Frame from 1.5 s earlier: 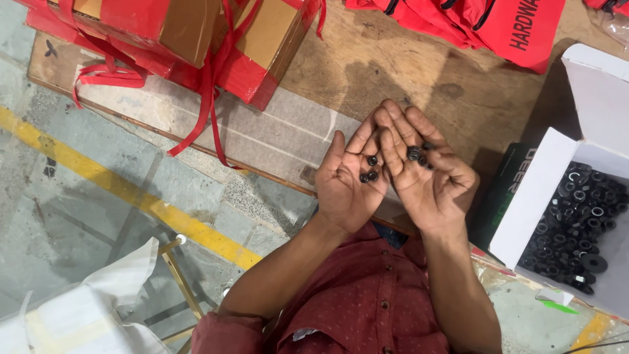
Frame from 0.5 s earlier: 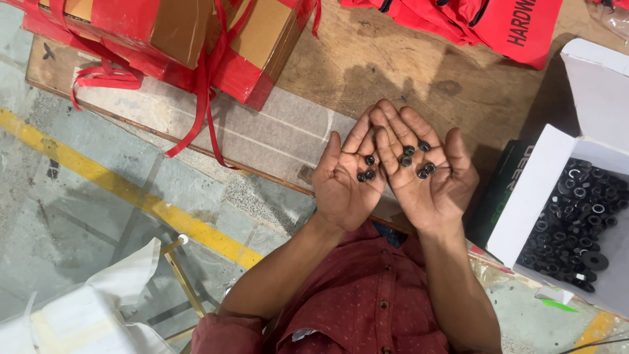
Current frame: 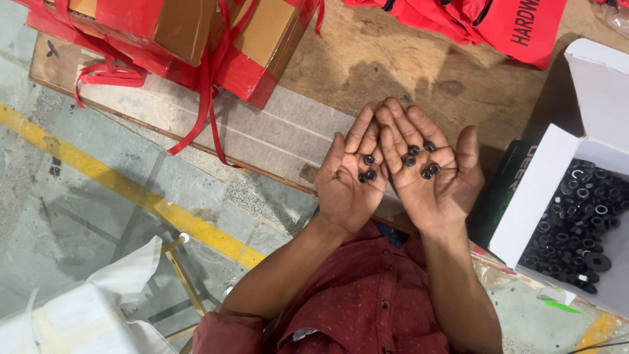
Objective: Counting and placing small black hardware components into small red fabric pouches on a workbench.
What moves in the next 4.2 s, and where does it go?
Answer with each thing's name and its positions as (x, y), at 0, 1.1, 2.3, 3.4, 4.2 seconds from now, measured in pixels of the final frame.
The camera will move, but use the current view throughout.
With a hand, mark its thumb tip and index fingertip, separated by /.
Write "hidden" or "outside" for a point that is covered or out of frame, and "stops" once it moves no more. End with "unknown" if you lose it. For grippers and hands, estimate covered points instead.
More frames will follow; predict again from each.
small bunch of black nuts: (419, 160) (386, 152) (397, 158) hidden hidden
red HARDWARE zip pouch: hidden outside outside (300, 140) (342, 137)
left hand: (338, 133)/(375, 106) (364, 122)/(399, 118) outside (283, 148)/(272, 121) (330, 205)/(326, 190)
right hand: (476, 126)/(414, 111) (436, 134)/(413, 120) (403, 136)/(398, 134) (364, 172)/(349, 165) (375, 142)/(372, 137)

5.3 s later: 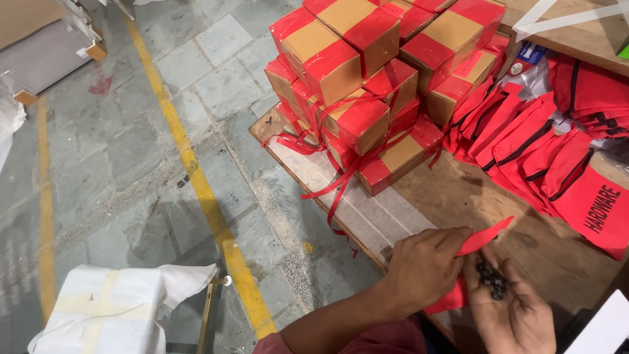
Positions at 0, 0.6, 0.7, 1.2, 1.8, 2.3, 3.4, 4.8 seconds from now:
red HARDWARE zip pouch: (472, 248) (489, 263) (487, 263) (488, 264) (481, 256) (483, 258) (503, 255) (599, 346)
left hand: (464, 259)/(470, 229) (480, 286)/(488, 247) (479, 285)/(486, 248) (483, 288)/(488, 251) (478, 287)/(473, 272) (486, 281)/(474, 272) (499, 273)/(484, 262) (583, 324)/(565, 306)
right hand: (513, 267)/(495, 252) (516, 270)/(496, 254) (514, 270)/(493, 254) (506, 265)/(485, 253) (506, 272)/(490, 257) (513, 266)/(494, 254) (552, 258)/(493, 245) outside/(616, 332)

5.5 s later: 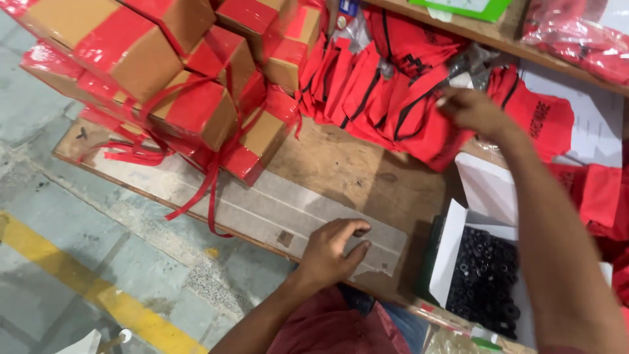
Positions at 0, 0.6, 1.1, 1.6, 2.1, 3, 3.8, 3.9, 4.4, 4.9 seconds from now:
red HARDWARE zip pouch: (434, 130) (429, 142) stops
handful of black nuts: hidden hidden hidden hidden hidden (495, 281) (511, 273) (514, 269) (470, 246) (426, 223)
left hand: (367, 244)/(365, 227) (372, 248)/(376, 234) (377, 248)/(380, 238) (378, 244)/(382, 237) (374, 247)/(381, 239) (373, 250)/(379, 240) (378, 237)/(383, 227) (377, 224)/(394, 214) (362, 194)/(399, 185) (352, 189)/(386, 181)
right hand: (447, 110)/(442, 99) (533, 204)/(521, 192) (519, 279)/(493, 229) (505, 324)/(461, 273) (496, 325)/(447, 311) (494, 287)/(479, 272) (514, 263)/(504, 274) (516, 259)/(503, 268) (419, 217)/(404, 219) (406, 202)/(397, 211)

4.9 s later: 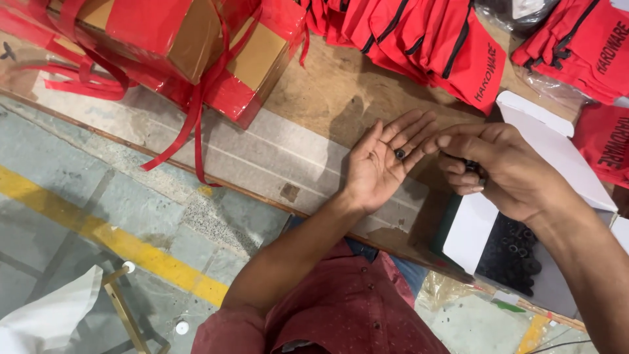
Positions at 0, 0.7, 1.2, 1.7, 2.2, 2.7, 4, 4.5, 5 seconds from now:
handful of black nuts: (472, 167) (461, 160) (455, 139) (458, 153) (458, 139) (453, 149) (444, 146) (450, 146) (460, 136)
left hand: (378, 119)/(420, 111) (378, 120)/(417, 115) (374, 119)/(416, 112) (375, 119)/(414, 113) (374, 119)/(414, 113) (375, 120)/(413, 114) (375, 118)/(414, 113) (376, 118)/(417, 113) (391, 129)/(416, 109)
right hand: (450, 140)/(435, 150) (433, 127)/(418, 136) (456, 125)/(431, 125) (437, 126)/(417, 122) (463, 120)/(430, 126) (438, 121)/(419, 132) (434, 115)/(410, 120) (440, 111)/(418, 119) (451, 112)/(427, 107)

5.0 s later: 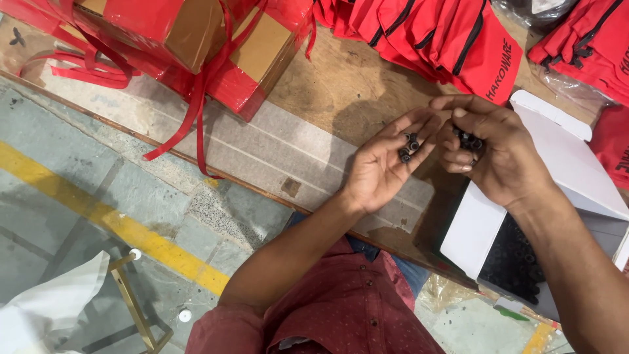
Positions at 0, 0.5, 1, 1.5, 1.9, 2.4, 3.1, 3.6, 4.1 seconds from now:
handful of black nuts: (469, 141) (467, 142) (465, 143) (460, 149) (441, 162) (460, 136) (452, 159) (456, 162) (452, 135)
small bunch of black nuts: (408, 148) (406, 142) (410, 145) (405, 150) (400, 155) (403, 150) stops
left hand: (397, 130)/(425, 111) (401, 152)/(421, 109) (413, 146)/(422, 110) (392, 131)/(421, 113) (372, 118)/(421, 118) (369, 114)/(422, 114) (360, 115)/(415, 111) stops
right hand: (461, 116)/(436, 109) (458, 113)/(436, 111) (456, 111)/(435, 114) (453, 109)/(434, 127) (433, 135)/(411, 146) (462, 103)/(426, 106) (440, 124)/(413, 138) (444, 128)/(413, 133) (455, 111)/(430, 115)

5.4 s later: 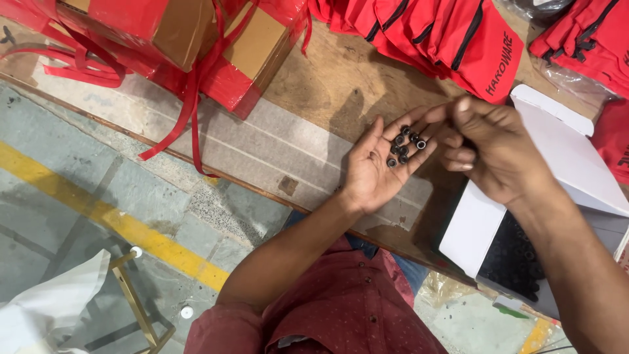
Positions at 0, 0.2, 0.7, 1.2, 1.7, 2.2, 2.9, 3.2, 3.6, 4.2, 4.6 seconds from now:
small bunch of black nuts: (404, 147) (405, 148) (408, 148) (407, 149) (411, 148) (483, 165) (589, 190) (579, 193) (605, 198) hidden hidden
red HARDWARE zip pouch: (604, 39) (604, 39) (604, 39) (604, 39) (604, 39) (604, 39) (604, 39) outside outside (552, 51) (467, 95)
left hand: (377, 116)/(423, 111) (378, 117)/(426, 111) (381, 116)/(430, 112) (382, 116)/(429, 112) (388, 116)/(433, 112) outside outside outside outside outside (550, 112)/(582, 23)
right hand: (464, 102)/(436, 118) (570, 113)/(533, 131) (518, 239)/(510, 238) (525, 239)/(533, 213) (559, 226)/(553, 203) outside outside/(611, 159) (623, 187)/(595, 164) (625, 189)/(611, 174) outside/(628, 122) (524, 116)/(506, 117)

